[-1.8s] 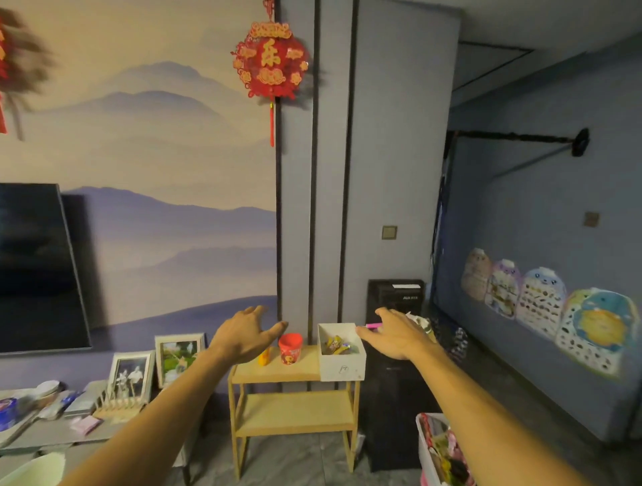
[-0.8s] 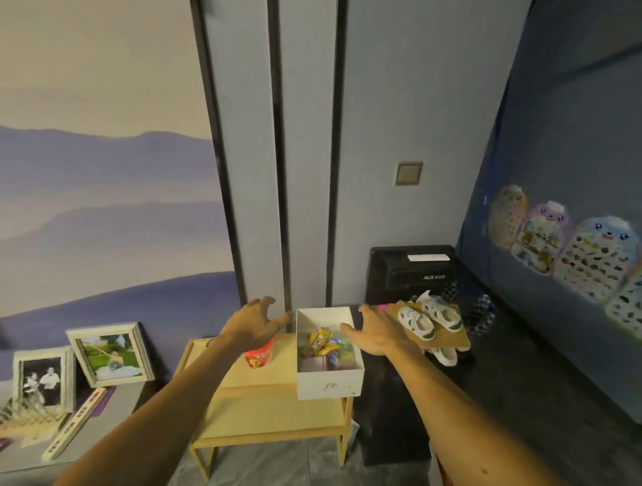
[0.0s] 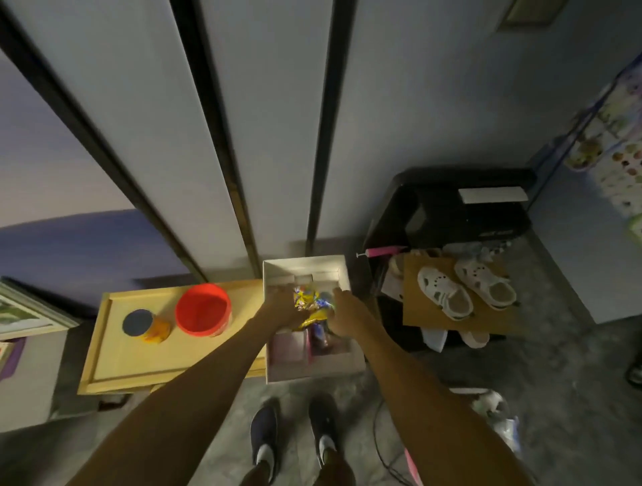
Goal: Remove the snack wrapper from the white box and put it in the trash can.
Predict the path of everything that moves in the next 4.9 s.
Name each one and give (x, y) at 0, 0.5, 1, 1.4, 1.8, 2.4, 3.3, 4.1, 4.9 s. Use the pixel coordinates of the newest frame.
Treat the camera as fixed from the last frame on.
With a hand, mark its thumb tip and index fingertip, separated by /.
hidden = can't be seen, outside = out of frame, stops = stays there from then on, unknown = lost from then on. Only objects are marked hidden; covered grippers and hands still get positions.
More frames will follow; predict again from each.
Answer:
bunch of crumpled snack wrappers: (313, 309) (309, 312) (305, 301) (276, 271) (95, 324) outside hidden outside outside
left hand: (326, 306)/(304, 296) (308, 316)/(299, 287) (308, 296)/(291, 273) (257, 280)/(239, 253) (64, 363)/(11, 339) unknown
right hand: (329, 311)/(335, 291) (322, 321)/(325, 291) (315, 312)/(321, 294) (302, 260)/(307, 251) (151, 285)/(154, 262) outside outside outside outside

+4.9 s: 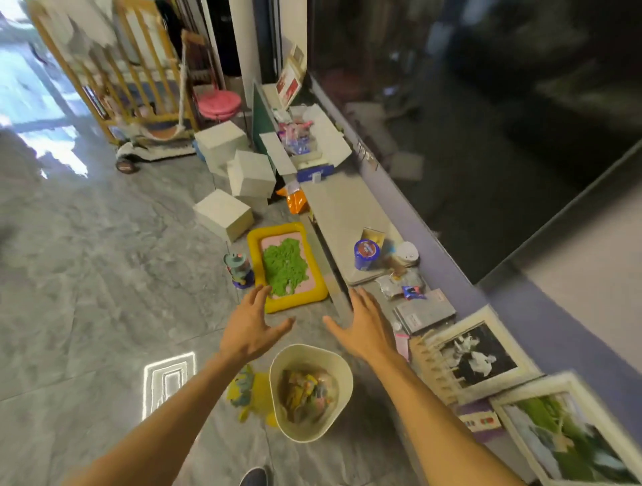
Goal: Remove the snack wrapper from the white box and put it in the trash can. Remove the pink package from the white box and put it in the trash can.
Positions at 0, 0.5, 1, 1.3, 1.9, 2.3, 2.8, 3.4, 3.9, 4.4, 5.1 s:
left hand: (298, 314)/(270, 284) (304, 230)/(261, 183) (503, 392)/(450, 266) unknown
right hand: (325, 315)/(354, 283) (383, 241)/(440, 195) (625, 454)/outside unknown

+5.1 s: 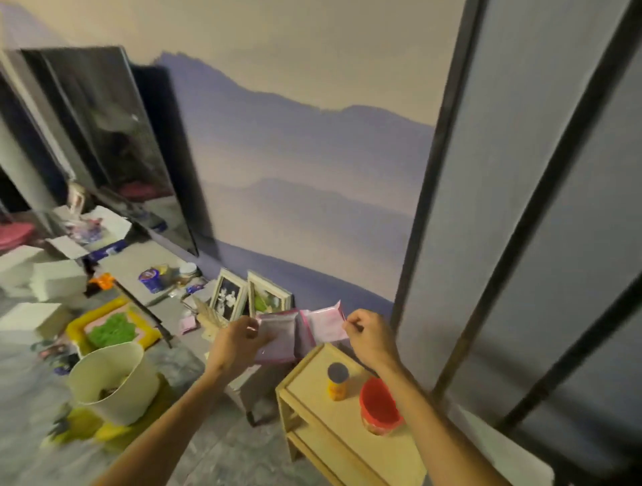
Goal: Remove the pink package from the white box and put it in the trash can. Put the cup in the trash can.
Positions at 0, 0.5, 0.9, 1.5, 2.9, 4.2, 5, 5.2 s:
pink plastic packet: (277, 337) (79, 336) (9, 335) (18, 322) (110, 400) stops
pink plastic packet: (324, 325) (139, 312) (68, 307) (58, 301) (125, 383) stops
left hand: (274, 332)/(265, 328) (77, 333)/(62, 335) (4, 334)/outside (13, 316)/outside (79, 355)/(74, 358) (53, 246)/(59, 230) (245, 348)/(252, 324) (286, 349)/(289, 330)
right hand: (348, 326)/(349, 332) (161, 299)/(162, 303) (88, 294)/(90, 296) (74, 288)/(75, 291) (103, 346)/(117, 343) (80, 251)/(139, 240) (285, 378)/(339, 399) (317, 375)/(370, 393)

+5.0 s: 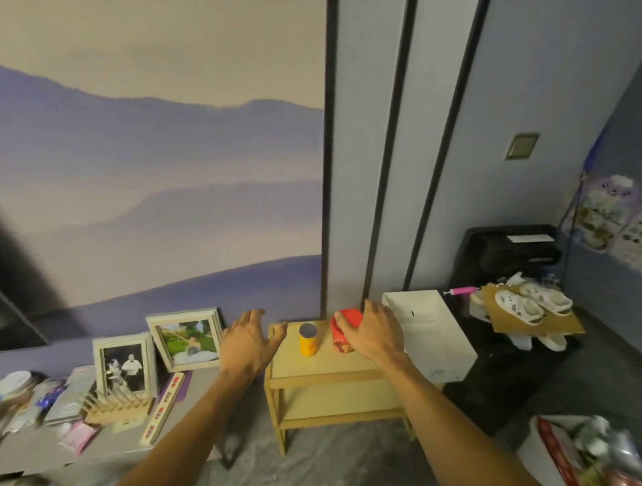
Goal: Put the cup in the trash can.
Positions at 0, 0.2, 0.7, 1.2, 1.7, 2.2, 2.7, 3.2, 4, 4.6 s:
red plastic cup: (345, 330) (345, 330) (345, 330) (343, 326) (340, 298) (288, 276) (131, 354) outside outside outside
small yellow cup with dark top: (308, 339) (308, 339) (308, 339) (308, 336) (302, 314) (237, 304) (39, 438) outside outside outside
left hand: (288, 319)/(264, 310) (303, 309)/(283, 304) (312, 319)/(292, 319) (323, 335)/(300, 326) (314, 315)/(297, 307) (253, 304)/(222, 300) (76, 424)/(12, 440) outside outside outside
right hand: (336, 310)/(366, 303) (337, 307)/(367, 298) (329, 324)/(354, 309) (330, 337)/(355, 307) (328, 312)/(349, 284) (279, 298)/(294, 257) (124, 394)/(135, 318) outside outside outside

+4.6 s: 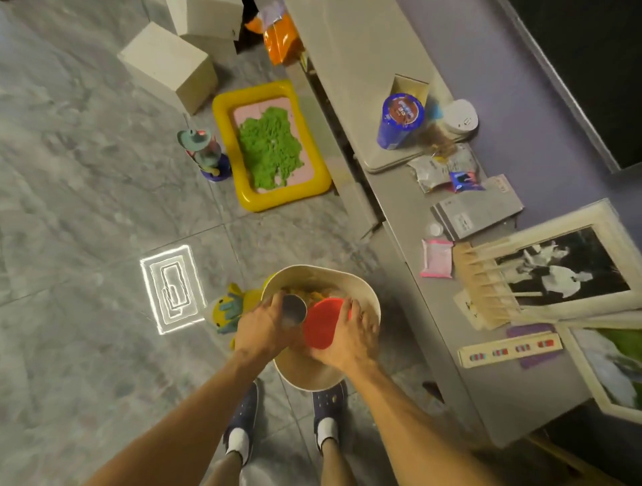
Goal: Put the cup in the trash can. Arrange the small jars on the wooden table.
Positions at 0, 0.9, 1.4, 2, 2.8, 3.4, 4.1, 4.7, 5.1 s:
red plastic cup: (324, 323) outside hidden hidden hidden hidden hidden hidden hidden
small yellow cup with dark top: (291, 311) outside hidden hidden hidden hidden hidden hidden hidden

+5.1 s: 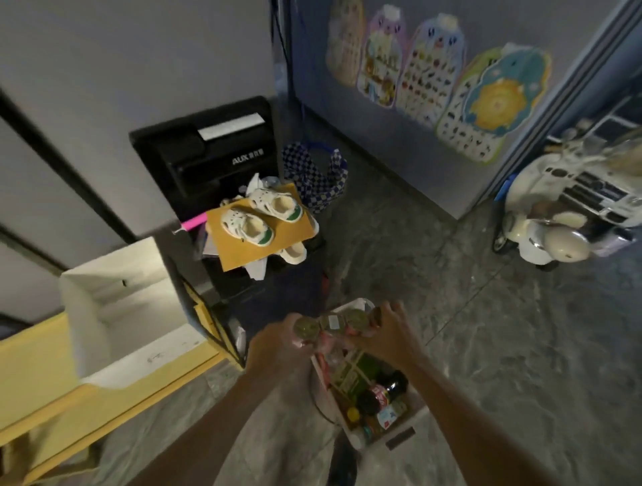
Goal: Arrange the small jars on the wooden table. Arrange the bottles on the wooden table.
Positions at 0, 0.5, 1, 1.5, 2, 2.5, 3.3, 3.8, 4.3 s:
pack of small pink jars: (333, 328) (47, 343) outside outside outside outside outside outside hidden
left hand: (324, 338)/(304, 318) (40, 362)/(35, 325) outside outside outside outside outside outside outside/(246, 418)
right hand: (345, 341)/(379, 321) (64, 352)/(139, 264) outside outside outside outside outside outside/(107, 468) outside

